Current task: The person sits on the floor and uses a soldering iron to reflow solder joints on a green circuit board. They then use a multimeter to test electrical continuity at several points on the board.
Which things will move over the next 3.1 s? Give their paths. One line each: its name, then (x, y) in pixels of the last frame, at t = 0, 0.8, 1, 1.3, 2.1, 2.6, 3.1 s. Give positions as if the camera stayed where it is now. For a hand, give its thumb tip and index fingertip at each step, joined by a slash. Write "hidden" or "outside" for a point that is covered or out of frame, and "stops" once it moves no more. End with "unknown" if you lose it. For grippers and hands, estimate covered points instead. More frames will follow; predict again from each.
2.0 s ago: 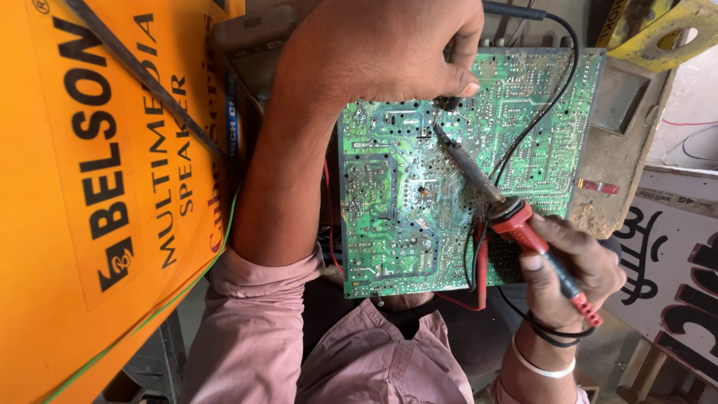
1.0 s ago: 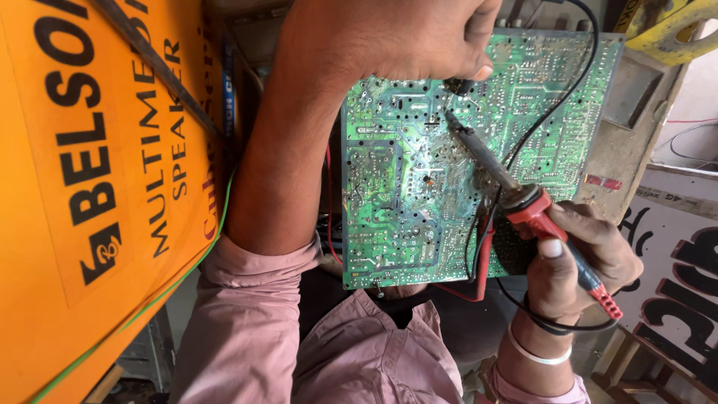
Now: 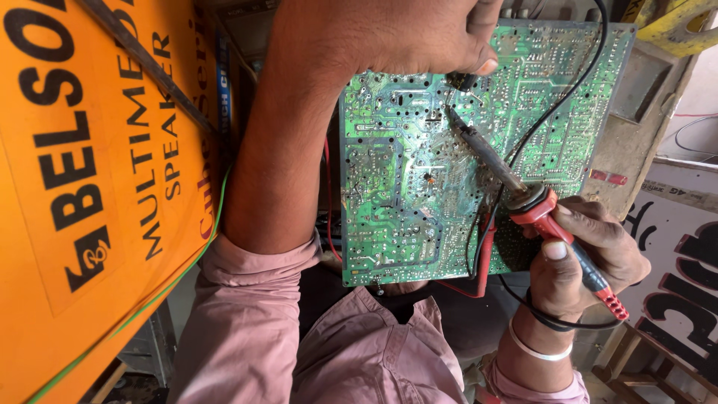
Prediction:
red-handled soldering iron: (537, 211) (520, 212) (503, 220) (499, 229) (518, 220) (521, 219) (509, 223)
left hand: (486, 71)/(474, 38) (482, 67)/(472, 39) (482, 66)/(472, 36) (488, 63)/(474, 37) (467, 75)/(474, 42) (464, 77)/(475, 45) (452, 81)/(466, 49)
right hand: (555, 243)/(561, 212) (526, 240)/(543, 211) (510, 243)/(524, 218) (509, 255)/(524, 231) (534, 249)/(537, 224) (547, 250)/(546, 229) (522, 255)/(529, 229)

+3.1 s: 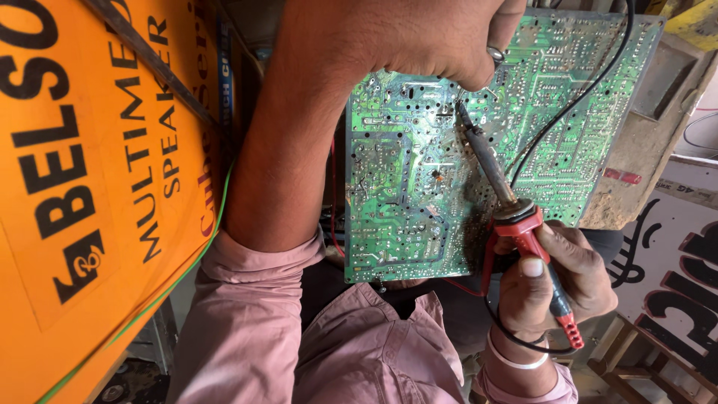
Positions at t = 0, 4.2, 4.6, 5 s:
red-handled soldering iron: (519, 224) outside outside outside
left hand: (466, 74)/(482, 41) outside outside outside
right hand: (532, 258)/(539, 231) outside outside outside

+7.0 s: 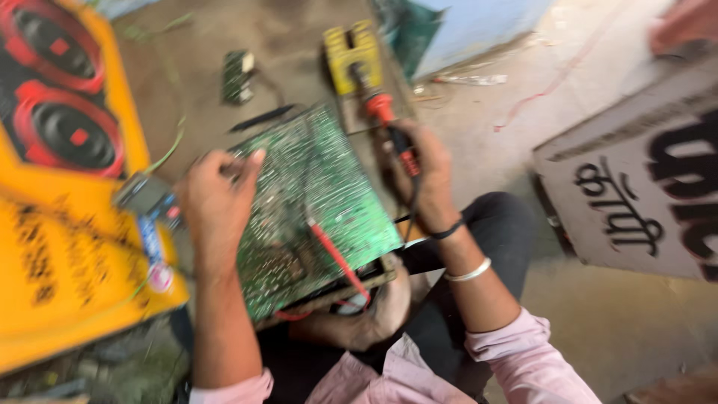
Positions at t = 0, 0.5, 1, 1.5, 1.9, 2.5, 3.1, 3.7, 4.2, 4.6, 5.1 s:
red-handled soldering iron: (380, 108) (372, 121) (356, 118) (419, 102) (375, 114) stops
red multimeter probe: (335, 255) (335, 255) (335, 255) (335, 255) (335, 255) (335, 255) (328, 253) (401, 295) hidden hidden hidden
black multimeter probe: (263, 118) (263, 118) (263, 118) (263, 118) (263, 118) (263, 118) (263, 118) (276, 112) (238, 203) (185, 332) (261, 366)
left hand: (261, 155)/(236, 166) (230, 259)/(234, 269) (325, 199)/(329, 208) (236, 235)/(247, 236) (200, 270)/(220, 272) (192, 272)/(215, 273) (175, 259)/(196, 261) (266, 119)/(266, 101) (194, 117)/(186, 120) (210, 314)/(204, 283) (276, 346)/(274, 322)
right hand: (387, 145)/(394, 124) (392, 167)/(386, 128) (380, 151)/(382, 122) (444, 139)/(443, 123) (405, 152)/(411, 127) (414, 167)/(418, 147) (334, 272)/(330, 236) (408, 287)/(393, 278) (394, 301)/(379, 292) (387, 318)/(388, 303) (364, 320)/(375, 310)

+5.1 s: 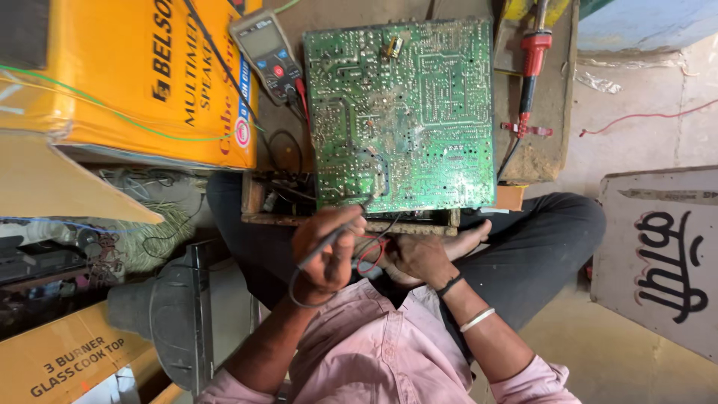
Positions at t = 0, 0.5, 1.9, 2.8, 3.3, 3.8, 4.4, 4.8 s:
red multimeter probe: hidden (397, 340) (445, 249) (477, 131) (499, 125) (464, 206) (412, 140) (412, 140)
black multimeter probe: (328, 241) (358, 278) (441, 280) (337, 105) (369, 59) (371, 67) stops
left hand: (349, 230)/(353, 207) (379, 276)/(390, 258) (433, 315)/(431, 295) (341, 88)/(339, 67) (405, 43)/(385, 24) (407, 53)/(400, 28) (408, 50)/(399, 23) (408, 48)/(404, 20)
right hand: (388, 252)/(402, 249) (393, 328)/(403, 317) (417, 271)/(444, 233) (463, 125)/(478, 111) (493, 143)/(506, 118) (454, 208)/(462, 187) (428, 169)/(415, 119) (579, 88)/(557, 56)

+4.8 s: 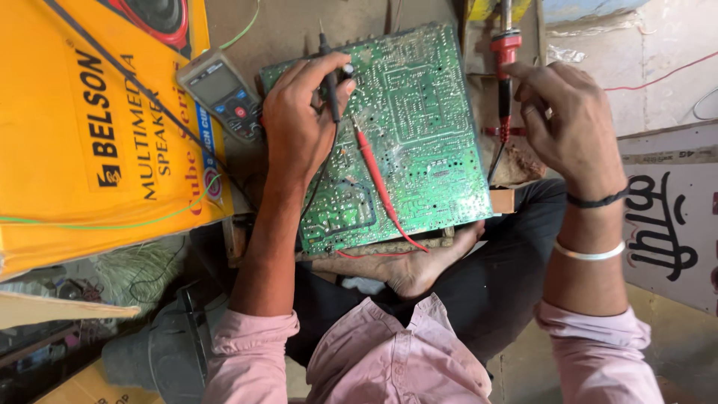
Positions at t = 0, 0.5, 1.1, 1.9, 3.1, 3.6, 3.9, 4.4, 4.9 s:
red-handled soldering iron: (506, 47) (508, 56) (554, 108) (453, 138) (441, 141) (436, 143) (442, 141) stops
right hand: (529, 97)/(503, 69) (515, 89)/(508, 78) (563, 115)/(559, 109) (481, 152)/(464, 135) (463, 164)/(454, 141) (456, 171)/(451, 145) (464, 165)/(453, 138) (467, 159)/(456, 136) (467, 158)/(457, 137)

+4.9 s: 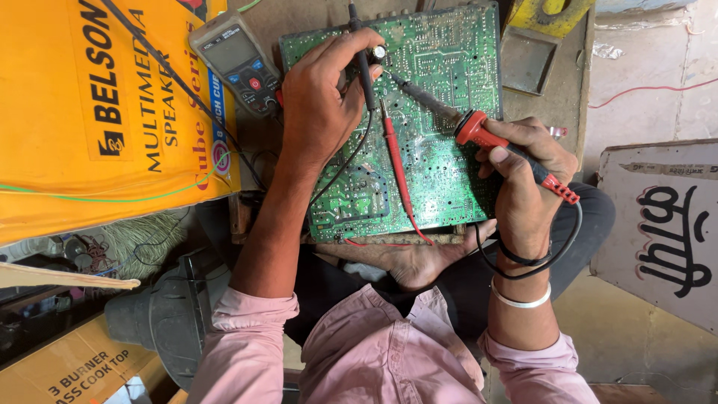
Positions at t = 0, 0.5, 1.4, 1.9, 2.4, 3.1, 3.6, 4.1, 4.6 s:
black multimeter probe: (361, 58) (362, 58) (360, 58) (360, 59) (359, 58) (359, 58) (356, 56) (349, 54) (350, 48)
left hand: (381, 64)/(377, 38) (379, 63)/(378, 35) (379, 62)/(377, 31) (382, 64)/(376, 33) (382, 64)/(375, 35) (382, 64)/(376, 34) (381, 61)/(371, 30) (370, 54)/(367, 29) (372, 58)/(366, 18)

